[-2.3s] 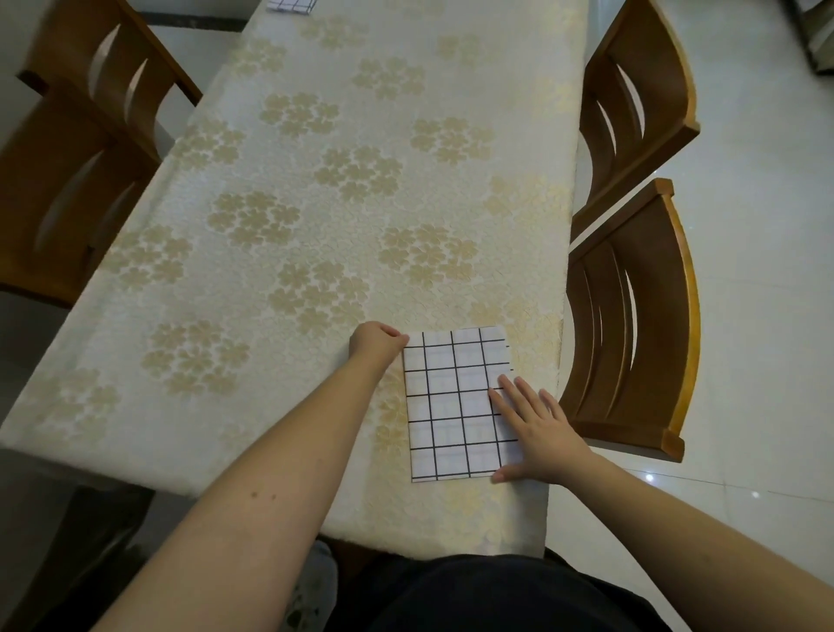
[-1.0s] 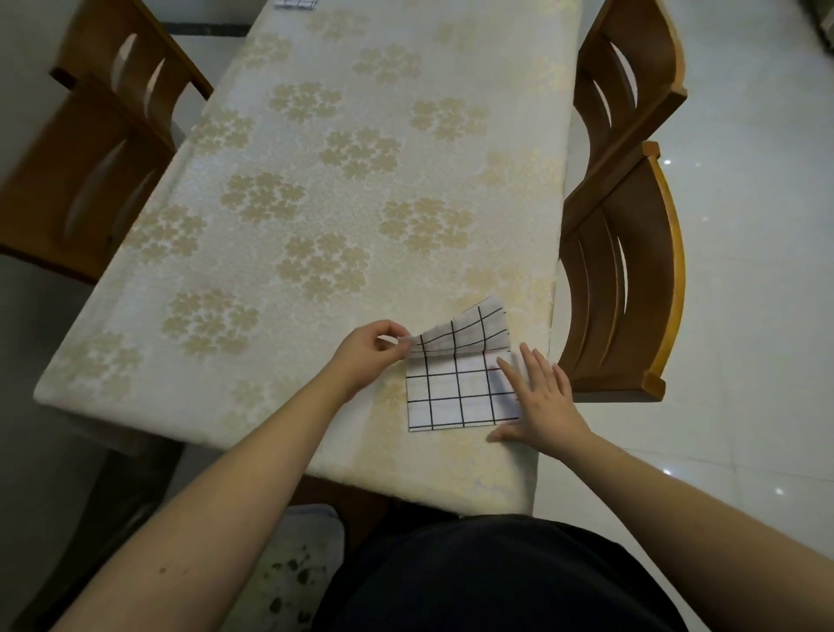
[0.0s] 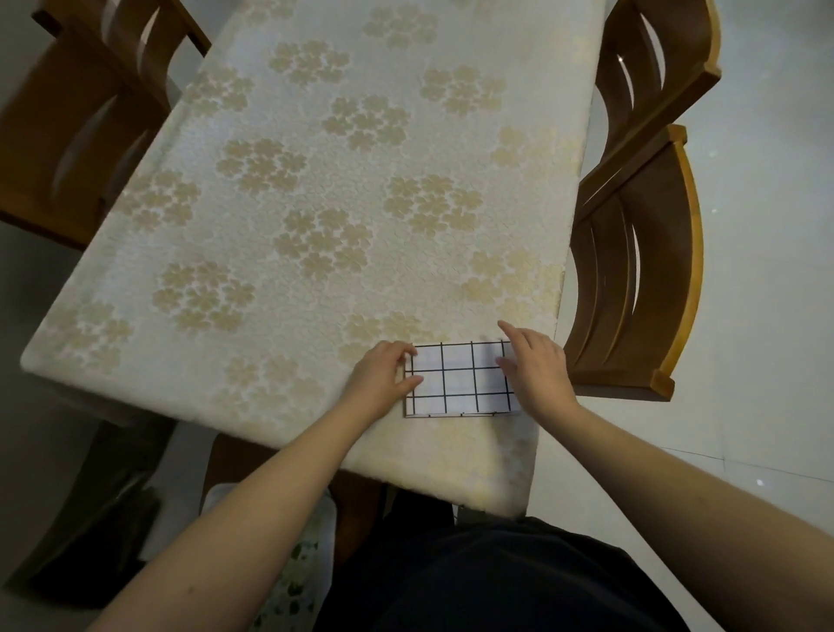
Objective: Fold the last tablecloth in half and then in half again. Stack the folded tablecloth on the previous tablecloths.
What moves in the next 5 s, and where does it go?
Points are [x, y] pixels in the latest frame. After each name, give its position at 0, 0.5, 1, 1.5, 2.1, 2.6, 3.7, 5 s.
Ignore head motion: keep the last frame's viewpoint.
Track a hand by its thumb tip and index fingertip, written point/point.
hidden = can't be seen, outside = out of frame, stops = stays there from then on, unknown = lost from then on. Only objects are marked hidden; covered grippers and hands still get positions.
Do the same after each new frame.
white grid-patterned tablecloth: [461, 379] [459, 383] [453, 363] [461, 370] [577, 392] [639, 428] outside outside
left hand: [421, 377]/[414, 354] [415, 366]/[412, 345] [406, 340]/[404, 341] [405, 344]/[414, 356] [517, 384]/[480, 368] [539, 400]/[547, 406] outside outside
right hand: [500, 355]/[502, 322] [473, 368]/[484, 341] [484, 342]/[508, 363] [500, 347]/[512, 371] [652, 400]/[644, 373] [741, 426]/[717, 409] outside outside

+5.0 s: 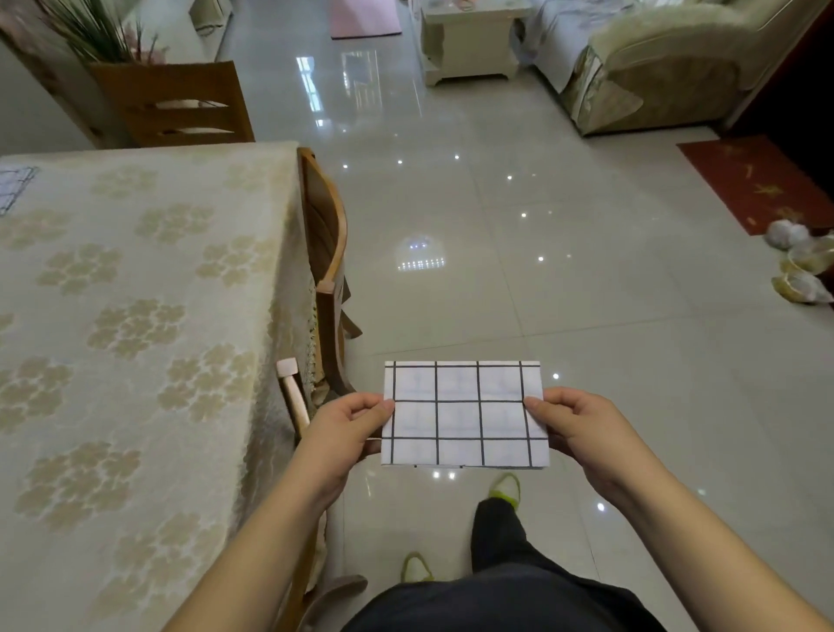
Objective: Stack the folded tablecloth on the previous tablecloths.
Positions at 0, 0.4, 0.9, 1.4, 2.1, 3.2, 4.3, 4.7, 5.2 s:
white grid-patterned tablecloth: [464, 414] [505, 290] [455, 209] [403, 126] [393, 35] outside outside outside outside
left hand: [392, 401]/[400, 409] [444, 285]/[450, 292] [404, 216]/[413, 221] [358, 130]/[365, 141] [358, 32]/[361, 50] outside outside outside outside
right hand: [526, 401]/[520, 413] [551, 277]/[547, 288] [493, 191]/[489, 203] [435, 113]/[438, 115] [417, 24]/[417, 23] outside outside outside outside

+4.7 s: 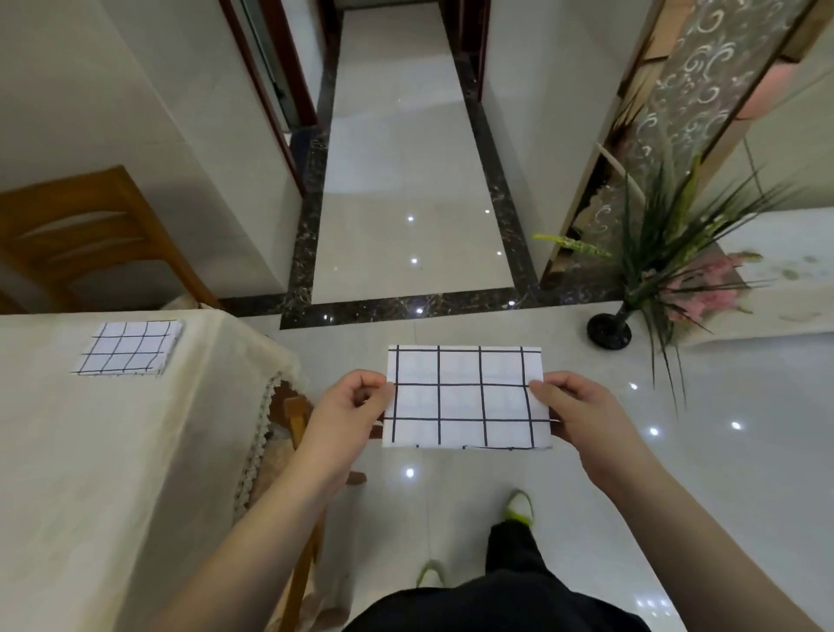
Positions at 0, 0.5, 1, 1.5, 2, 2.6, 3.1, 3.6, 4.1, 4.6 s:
white grid-patterned tablecloth: [467, 397] [479, 281] [362, 241] [297, 210] [244, 171] [161, 215] [110, 267] [117, 319] [123, 343] [126, 347]
left hand: [389, 385]/[395, 383] [416, 288]/[421, 291] [308, 258]/[317, 261] [251, 233]/[259, 241] [203, 191]/[207, 189] [148, 248]/[156, 251] [120, 300]/[125, 298] [148, 332]/[154, 332] [160, 347]/[165, 347] [160, 352]/[168, 352]
right hand: [533, 385]/[529, 391] [524, 255]/[521, 260] [393, 206]/[391, 208] [322, 175]/[322, 178] [263, 145]/[263, 151] [150, 181]/[153, 189] [81, 243]/[86, 248] [73, 316]/[78, 318] [76, 350]/[80, 350] [81, 356]/[80, 355]

